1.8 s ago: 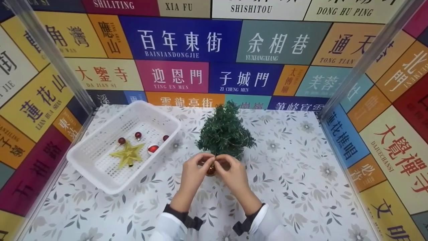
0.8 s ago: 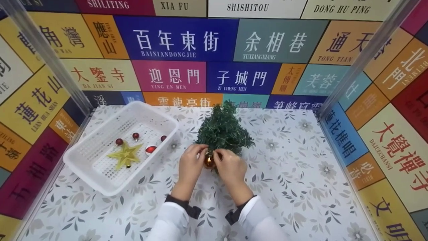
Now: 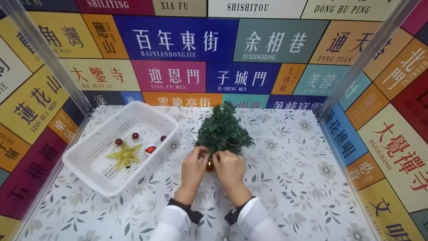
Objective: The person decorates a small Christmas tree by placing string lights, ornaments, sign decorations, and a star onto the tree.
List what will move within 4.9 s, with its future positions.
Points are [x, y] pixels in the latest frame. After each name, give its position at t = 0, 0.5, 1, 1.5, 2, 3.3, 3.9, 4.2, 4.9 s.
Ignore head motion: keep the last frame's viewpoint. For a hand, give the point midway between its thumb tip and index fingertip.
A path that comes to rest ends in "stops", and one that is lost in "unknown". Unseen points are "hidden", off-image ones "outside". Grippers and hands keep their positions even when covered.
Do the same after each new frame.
gold ball ornament: [210, 165] [209, 166] [192, 150] stops
red and white ball ornament: [150, 150] [150, 150] [151, 149] [151, 148] [151, 147] [143, 138] [159, 136] [182, 161] [214, 186]
small Christmas tree: [223, 133] [223, 133] [223, 133] [223, 133] [223, 138] stops
left hand: [212, 149] [206, 148] [157, 139] [159, 141] [159, 144] [150, 133] [167, 132] [189, 157] [216, 176]
right hand: [220, 149] [223, 150] [252, 158] [246, 163] [231, 162] [224, 176] [223, 182] [227, 178] [226, 173]

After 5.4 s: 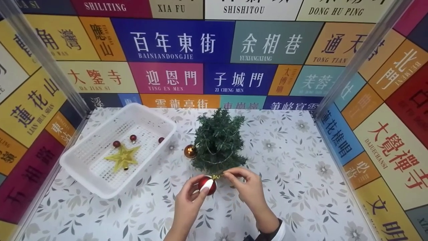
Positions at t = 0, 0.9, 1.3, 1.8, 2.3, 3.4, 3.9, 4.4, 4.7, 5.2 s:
red and white ball ornament: [207, 186] [217, 183] [212, 189] [200, 162] [199, 158] [199, 159] [202, 164] [196, 162] [194, 160] [186, 139]
left hand: [212, 177] [217, 176] [218, 174] [204, 142] [204, 134] [205, 136] [205, 142] [202, 146] [197, 145] [154, 128]
right hand: [229, 171] [221, 174] [216, 172] [209, 144] [211, 136] [213, 138] [211, 142] [249, 136] [273, 142] [245, 160]

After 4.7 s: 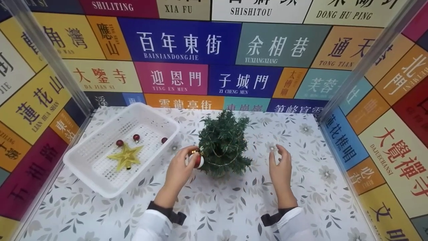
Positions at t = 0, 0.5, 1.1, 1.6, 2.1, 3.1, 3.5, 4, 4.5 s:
red and white ball ornament: [197, 161] [190, 140] stops
small dark red ball ornament: [164, 140] [164, 140] [164, 140] [164, 140] [162, 139] [158, 138] [170, 150] [200, 182] [205, 193]
left hand: [201, 146] [158, 128] [166, 135] [174, 138] [181, 148] [168, 136] [175, 146] [203, 175] [210, 185]
right hand: [277, 146] [248, 163] [229, 172] [227, 184] [228, 173] [234, 177] [255, 174] [220, 179] [216, 189]

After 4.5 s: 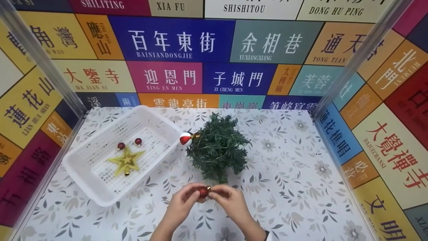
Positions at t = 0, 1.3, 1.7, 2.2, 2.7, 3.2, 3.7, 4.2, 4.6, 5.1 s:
small dark red ball ornament: [203, 192] [211, 191] [208, 197] [209, 194] [204, 189] [208, 186] [209, 186] [203, 175] stops
left hand: [207, 184] [205, 185] [214, 184] [214, 183] [210, 174] [210, 175] [211, 180] [193, 167] [151, 133] [138, 141]
right hand: [213, 187] [215, 181] [214, 183] [214, 181] [219, 174] [220, 174] [218, 177] [229, 169] [247, 166] [230, 172]

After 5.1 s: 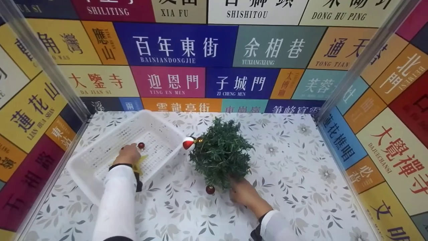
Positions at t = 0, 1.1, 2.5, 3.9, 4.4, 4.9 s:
small dark red ball ornament: [141, 145] hidden [160, 145] [206, 200] [200, 197] [197, 199]
left hand: [141, 145] [149, 158] [168, 144] [214, 199] [209, 196] [207, 197]
right hand: [233, 177] [230, 188] [229, 191] [218, 199] [222, 198] [230, 190]

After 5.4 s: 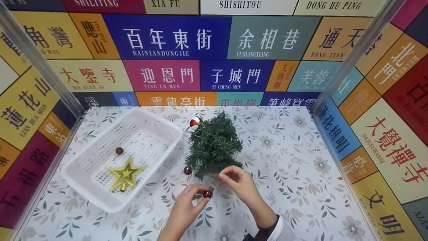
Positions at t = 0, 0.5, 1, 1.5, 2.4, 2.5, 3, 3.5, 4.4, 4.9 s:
small dark red ball ornament: [207, 194] [213, 195] [214, 193] [209, 185] [213, 174] stops
left hand: [214, 192] [218, 192] [220, 176] [216, 169] [211, 160] [211, 160] [211, 164] [204, 163] [122, 143] unknown
right hand: [224, 172] [220, 174] [218, 175] [219, 170] [222, 160] [223, 161] [221, 166] [226, 162] [233, 166] [231, 172]

